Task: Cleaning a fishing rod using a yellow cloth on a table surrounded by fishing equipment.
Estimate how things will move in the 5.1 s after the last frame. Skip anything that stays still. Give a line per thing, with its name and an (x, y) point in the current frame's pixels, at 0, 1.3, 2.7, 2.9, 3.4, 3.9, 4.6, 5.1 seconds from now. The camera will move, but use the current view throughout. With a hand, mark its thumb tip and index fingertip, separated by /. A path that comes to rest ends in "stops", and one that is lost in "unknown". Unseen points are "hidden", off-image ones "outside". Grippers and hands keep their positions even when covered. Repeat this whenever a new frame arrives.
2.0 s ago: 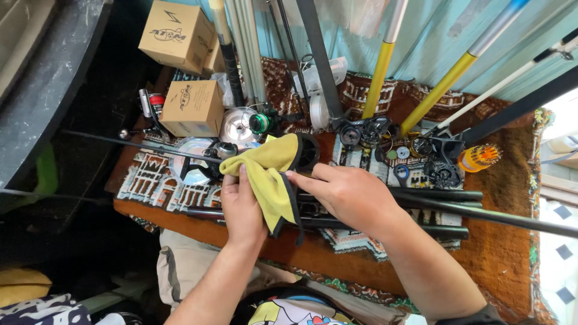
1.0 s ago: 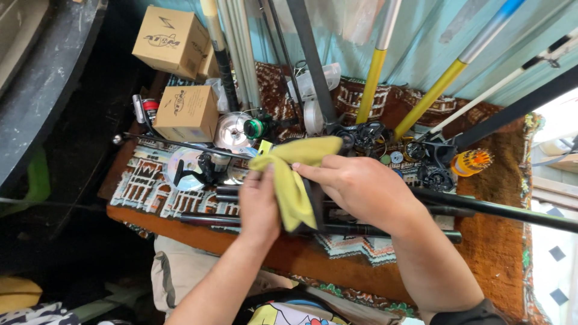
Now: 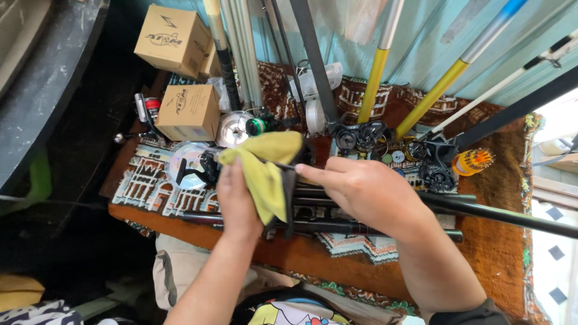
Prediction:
yellow cloth with dark edging: (266, 172) (246, 160) (319, 208) (314, 202) (276, 184) (299, 194) (282, 180) (261, 175)
black telescopic fishing rod: (426, 200) (435, 192) (463, 200) (452, 205) (428, 199) (424, 204) (436, 195) (439, 198)
left hand: (238, 158)/(245, 154) (258, 166)/(260, 158) (299, 191)/(303, 181) (290, 183)/(297, 175) (246, 167)/(257, 159) (279, 181)/(282, 172) (256, 168)/(262, 160) (231, 162)/(244, 156)
right hand: (329, 178)/(300, 166) (334, 171)/(306, 160) (355, 196)/(325, 183) (347, 193)/(317, 176) (332, 189)/(301, 173) (321, 191)/(296, 180) (339, 184)/(308, 170) (337, 187)/(308, 170)

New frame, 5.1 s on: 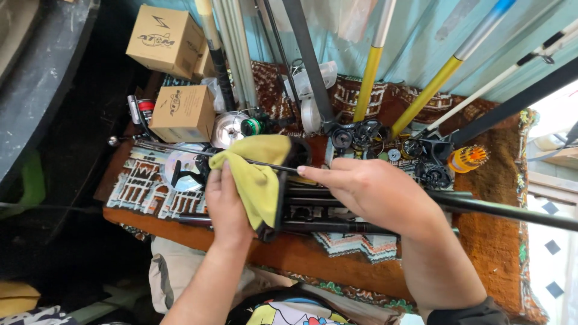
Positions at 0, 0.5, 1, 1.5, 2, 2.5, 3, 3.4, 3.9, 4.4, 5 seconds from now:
yellow cloth with dark edging: (256, 178) (272, 183) (295, 199) (293, 200) (301, 209) (286, 188) (249, 183) (263, 186) (281, 189) (267, 189) (261, 188)
black telescopic fishing rod: (433, 199) (428, 202) (413, 206) (419, 197) (418, 198) (422, 200) (441, 204) (427, 202) (426, 206) (442, 204) (431, 207)
left hand: (226, 166)/(239, 160) (246, 168)/(252, 159) (274, 185)/(279, 177) (269, 187)/(272, 175) (281, 188)/(283, 175) (257, 182)/(262, 174) (210, 177)/(230, 170) (229, 175)/(243, 165) (253, 177)/(259, 170) (236, 173)/(250, 164) (231, 170)/(241, 160)
right hand: (332, 189)/(302, 172) (330, 188)/(301, 171) (317, 197)/(294, 184) (324, 196)/(294, 182) (320, 198)/(295, 183) (322, 194)/(290, 179) (333, 195)/(303, 180) (330, 196)/(298, 181) (328, 197)/(295, 179) (340, 193)/(307, 176) (331, 197)/(300, 180)

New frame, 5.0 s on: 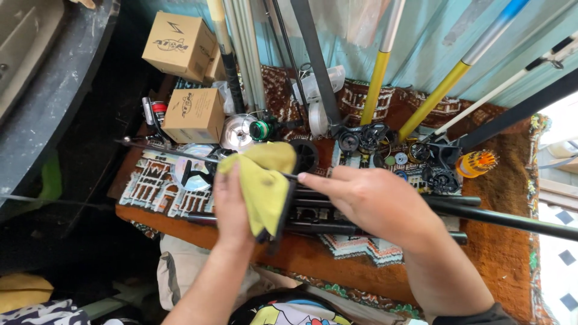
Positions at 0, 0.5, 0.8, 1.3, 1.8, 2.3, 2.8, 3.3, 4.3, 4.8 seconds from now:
yellow cloth with dark edging: (265, 185) (282, 189) (266, 181) (271, 183) (251, 182) (269, 187) (285, 196) (272, 183) (267, 181) (279, 187)
black telescopic fishing rod: (433, 206) (425, 208) (438, 203) (436, 206) (432, 204) (427, 207) (427, 208) (437, 205) (448, 207) (443, 208)
left hand: (236, 167)/(245, 158) (256, 174)/(263, 168) (235, 167)/(244, 158) (242, 169)/(249, 162) (219, 167)/(228, 159) (240, 173)/(251, 169) (254, 183)/(258, 178) (238, 173)/(246, 166) (234, 170)/(244, 163) (251, 169)/(259, 159)

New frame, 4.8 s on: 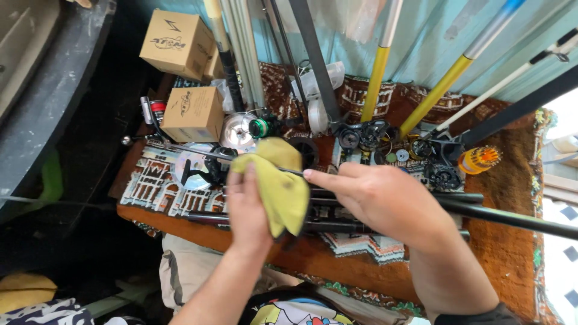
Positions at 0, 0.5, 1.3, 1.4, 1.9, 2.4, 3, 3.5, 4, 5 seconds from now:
yellow cloth with dark edging: (278, 185) (302, 196) (307, 213) (309, 214) (315, 228) (308, 237) (309, 235) (307, 236) (309, 236) (307, 231)
black telescopic fishing rod: (444, 206) (434, 205) (426, 204) (423, 203) (407, 216) (383, 189) (376, 177) (369, 177) (368, 172) (374, 177)
left hand: (250, 168)/(257, 158) (281, 182)/(285, 172) (290, 195)/(293, 178) (291, 196)/(294, 178) (307, 205)/(315, 194) (301, 209)/(315, 197) (302, 202)/(314, 199) (304, 201)/(313, 200) (300, 199)/(312, 202) (309, 201)/(318, 199)
right hand: (341, 193)/(311, 172) (331, 194)/(308, 179) (325, 201)/(299, 182) (325, 202)/(294, 181) (324, 203)/(318, 204) (312, 194)/(320, 207) (308, 193)/(312, 199) (308, 193)/(311, 201) (311, 196)/(312, 202) (306, 185)/(313, 200)

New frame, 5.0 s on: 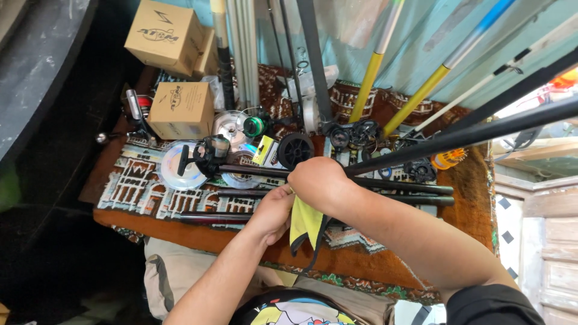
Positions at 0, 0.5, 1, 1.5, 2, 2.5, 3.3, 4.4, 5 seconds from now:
yellow cloth with dark edging: (305, 220) (307, 216) (307, 215) (311, 213) (294, 198) (290, 201) (269, 178) (229, 160) (252, 169)
black telescopic fishing rod: (368, 165) (375, 165) (374, 162) (390, 182) (391, 185) (377, 182) (390, 188) (401, 183) (395, 185)
left hand: (307, 190)/(314, 189) (308, 191)/(314, 187) (304, 190)/(310, 187) (296, 191)/(304, 179) (283, 183)/(288, 173) (276, 180)/(279, 176) (242, 175)/(253, 175) (200, 158)/(208, 159) (223, 164)/(236, 156)
right hand: (304, 175)/(311, 189) (305, 170)/(320, 188) (303, 170)/(315, 188) (316, 179)/(308, 181) (299, 169)/(283, 156) (298, 177)/(294, 172) (306, 180)/(287, 170) (307, 172)/(281, 162) (310, 183)/(283, 161)

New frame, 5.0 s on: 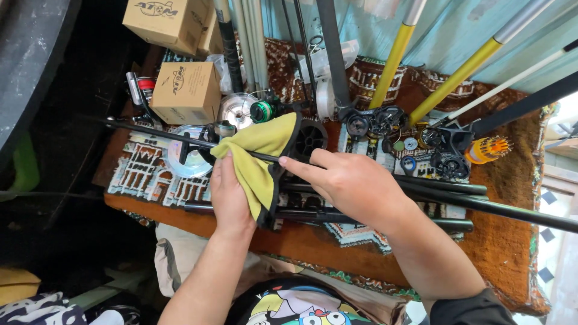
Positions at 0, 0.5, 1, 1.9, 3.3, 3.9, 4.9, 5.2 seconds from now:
yellow cloth with dark edging: (257, 161) (272, 167) (247, 162) (251, 160) (299, 179) (235, 160) (289, 178) (259, 169)
black telescopic fishing rod: (412, 190) (420, 190) (428, 190) (434, 193) (423, 195) (436, 196) (444, 202) (425, 198)
left hand: (227, 155)/(241, 147) (246, 162)/(263, 154) (210, 149)/(238, 144) (220, 150)/(232, 138) (281, 173)/(283, 164) (194, 153)/(216, 141) (263, 160)/(275, 153) (224, 155)/(237, 147)
right hand: (316, 181)/(286, 158) (322, 172)/(287, 152) (325, 179)/(299, 154) (334, 185)/(305, 160) (315, 183)/(288, 161) (331, 184)/(300, 161) (338, 184)/(310, 161) (321, 183)/(293, 160)

